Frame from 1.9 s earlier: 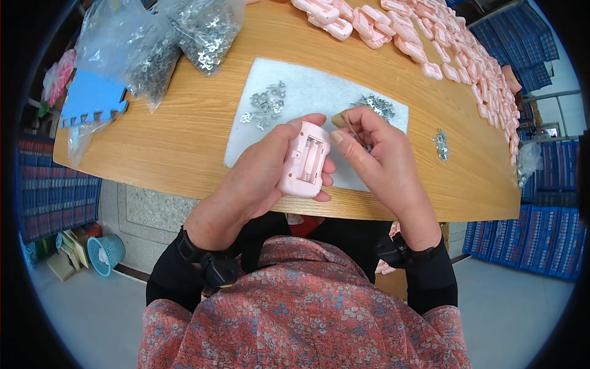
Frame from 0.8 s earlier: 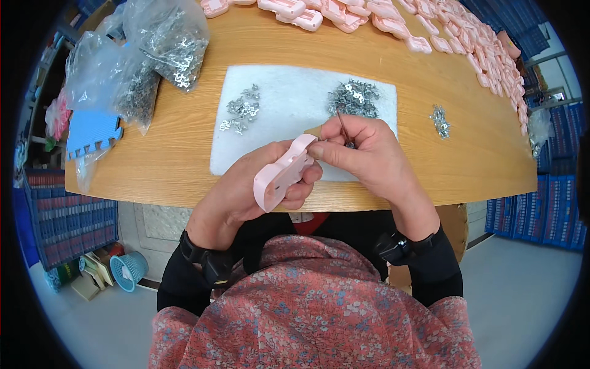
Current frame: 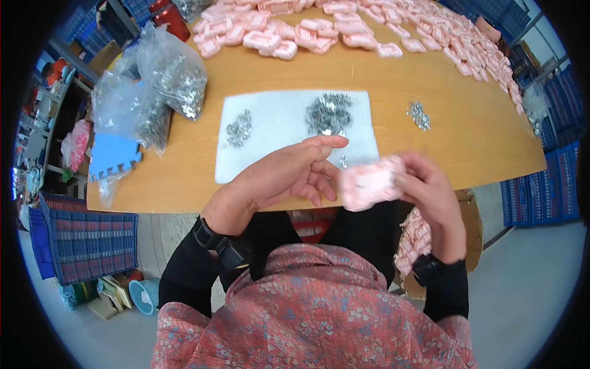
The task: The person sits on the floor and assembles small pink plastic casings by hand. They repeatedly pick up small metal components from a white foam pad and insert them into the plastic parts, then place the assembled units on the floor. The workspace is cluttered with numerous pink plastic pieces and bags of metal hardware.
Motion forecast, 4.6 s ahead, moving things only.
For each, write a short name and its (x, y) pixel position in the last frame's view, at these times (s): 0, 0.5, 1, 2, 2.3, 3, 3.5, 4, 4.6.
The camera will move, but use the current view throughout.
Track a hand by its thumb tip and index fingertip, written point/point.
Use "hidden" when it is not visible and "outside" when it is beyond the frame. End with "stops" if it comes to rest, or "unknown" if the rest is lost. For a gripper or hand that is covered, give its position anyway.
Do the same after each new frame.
pink plastic casing: hidden hidden hidden (315, 172) (273, 162) (281, 165) (282, 163) (315, 157) (387, 101)
small screwdriver: hidden hidden hidden hidden hidden hidden (394, 117) (383, 113) (409, 108)
left hand: (325, 148)/(343, 148) (267, 46)/(279, 29) (281, 71)/(276, 37) (318, 164)/(314, 128) (271, 145)/(292, 126) (284, 151)/(303, 139) (289, 148)/(303, 139) (330, 143)/(340, 137) (393, 115)/(390, 102)
right hand: (393, 177)/(386, 163) (466, 228)/(463, 228) (462, 190)/(458, 184) (332, 185)/(327, 175) (418, 135)/(421, 130) (417, 117)/(417, 113) (395, 125)/(398, 125) (384, 122)/(387, 119) (399, 118)/(404, 121)

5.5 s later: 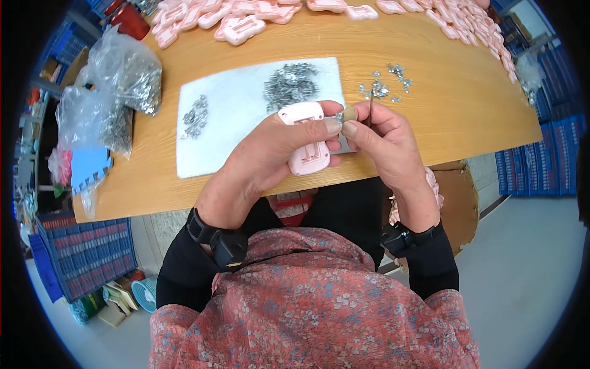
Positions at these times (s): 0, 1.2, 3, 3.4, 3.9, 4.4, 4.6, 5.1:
pink plastic casing: (305, 137) (266, 163) (257, 144) (271, 201) (226, 179) (191, 168) stops
small screwdriver: (370, 111) (295, 128) (283, 171) (312, 194) (341, 135) (248, 116) (223, 107) (233, 112)
small metal battery contact: (338, 117) (266, 144) hidden hidden hidden hidden hidden hidden
left hand: (328, 115)/(337, 107) (241, 113)/(286, 127) (259, 136)/(269, 115) (268, 174)/(297, 179) (208, 145)/(253, 147) (179, 148)/(199, 132) (182, 149)/(203, 134) (189, 149)/(202, 135)
right hand: (348, 125)/(342, 121) (276, 134)/(276, 121) (266, 178)/(267, 148) (292, 211)/(286, 196) (327, 138)/(332, 131) (247, 122)/(244, 115) (220, 111)/(219, 105) (217, 113)/(219, 106)

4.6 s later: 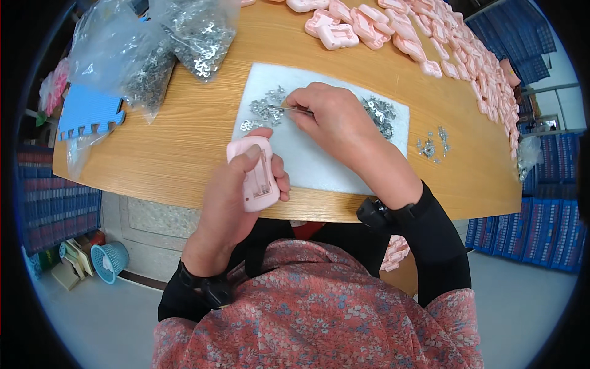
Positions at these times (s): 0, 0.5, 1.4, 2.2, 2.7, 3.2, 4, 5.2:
pink plastic casing: (254, 173) (253, 171) (304, 161) (296, 153) (285, 165) (313, 188) (316, 184) (328, 91)
small screwdriver: (301, 111) (320, 126) (364, 162) hidden hidden (365, 166) (343, 160) (366, 143)
small metal battery contact: hidden hidden (332, 161) (326, 147) hidden hidden hidden (349, 142)
left hand: (252, 145)/(271, 132) (261, 149)/(267, 132) (323, 157)/(323, 127) (316, 150)/(308, 117) (297, 184)/(311, 154) (294, 139)/(342, 159) (300, 139)/(341, 159) (348, 94)/(339, 79)
right hand: (297, 114)/(296, 106) (302, 119)/(304, 112) (346, 164)/(352, 154) (335, 152)/(338, 155) (330, 188)/(329, 183) (344, 176)/(340, 169) (335, 170)/(337, 160) (363, 118)/(336, 117)

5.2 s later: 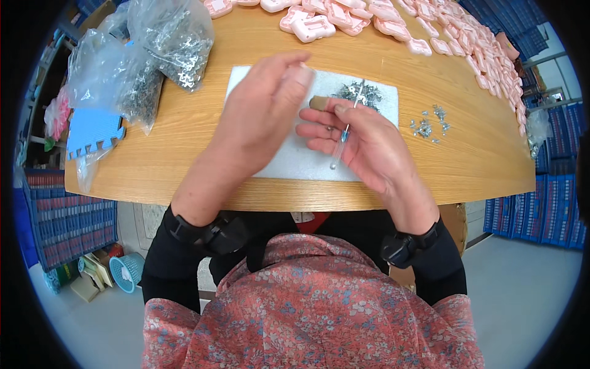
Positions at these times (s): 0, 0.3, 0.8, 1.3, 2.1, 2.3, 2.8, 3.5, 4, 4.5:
pink plastic casing: (297, 81) (255, 117) (249, 140) (254, 143) (278, 141) (287, 152) (294, 156) (314, 180) (295, 176) (309, 166)
small screwdriver: (348, 127) (335, 101) (337, 93) (311, 101) (341, 110) (325, 120) (339, 126) (357, 131) (359, 142) (370, 150)
small metal battery contact: (329, 128) (325, 115) (303, 111) (304, 114) (304, 121) (295, 129) hidden hidden hidden hidden
left hand: (313, 80)/(309, 68) (234, 79)/(270, 80) (224, 105)/(269, 102) (263, 126)/(275, 109) (277, 114)/(300, 106) (264, 113)/(308, 122) (271, 115)/(313, 124) (309, 158)/(321, 142) (299, 146)/(325, 163) (303, 151)/(305, 123)
right hand: (340, 103)/(314, 106) (317, 92)/(312, 90) (320, 95)/(314, 81) (316, 108)/(314, 103) (317, 125)/(319, 127) (309, 130)/(314, 124) (320, 131)/(321, 118) (332, 144)/(327, 134) (324, 155)/(328, 152) (333, 169)/(335, 142)

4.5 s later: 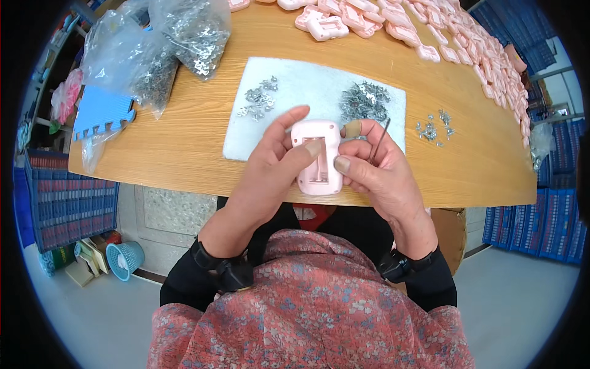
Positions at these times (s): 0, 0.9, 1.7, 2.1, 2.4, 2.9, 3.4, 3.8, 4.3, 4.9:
pink plastic casing: (317, 157) (234, 144) (322, 138) (321, 133) (322, 141) (321, 137) (323, 159) (326, 163) (336, 173) (316, 167)
small screwdriver: (377, 145) (386, 118) (373, 153) (382, 145) (384, 136) (373, 138) (363, 137) (352, 145) (371, 135) (379, 142)
left hand: (312, 142)/(314, 116) (223, 121)/(245, 102) (344, 135)/(342, 113) (342, 144)/(343, 107) (345, 153)/(347, 117) (343, 150)/(342, 115) (307, 117)/(348, 139) (313, 124)/(349, 150) (329, 153)/(342, 131) (326, 144)/(352, 151)
right hand: (340, 160)/(344, 136) (369, 121)/(373, 116) (356, 146)/(364, 139) (355, 147)/(363, 145) (360, 148)/(363, 147) (353, 149)/(354, 150) (341, 144)/(348, 137) (344, 147)/(347, 137) (347, 147)/(350, 146) (344, 153)/(349, 148)

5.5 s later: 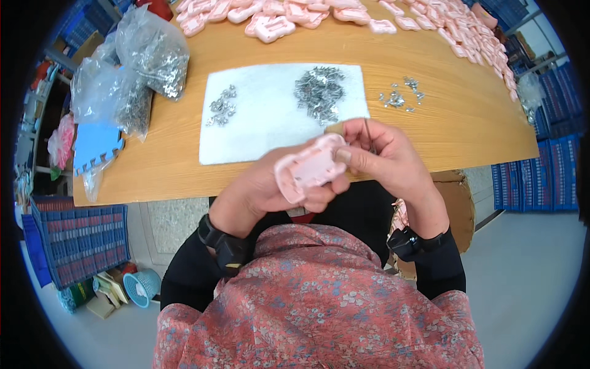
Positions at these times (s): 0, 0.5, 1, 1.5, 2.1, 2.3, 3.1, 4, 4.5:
pink plastic casing: (275, 29) (275, 29) (282, 27) (256, 51) (324, 126) (317, 121) (312, 130) (315, 124) (319, 147)
small screwdriver: (370, 138) (378, 122) (385, 109) (389, 100) (377, 133) (377, 128) (367, 110) (365, 126) (371, 127)
small metal battery contact: hidden hidden hidden hidden (349, 138) (349, 126) (348, 113) (345, 143) (346, 128)
left hand: (319, 139)/(349, 153) (321, 64)/(319, 57) (286, 39)/(278, 29) (278, 42)/(277, 37) (350, 128)/(348, 110) (344, 120)/(341, 102) (306, 95)/(332, 101) (270, 76)/(315, 84) (314, 114)/(340, 115)
right hand: (345, 151)/(336, 138) (454, 212)/(455, 206) (431, 159)/(433, 154) (389, 104)/(392, 102) (365, 133)/(366, 121) (355, 135)/(360, 127) (350, 120)/(349, 122) (344, 147)/(345, 145) (352, 136)/(354, 135)

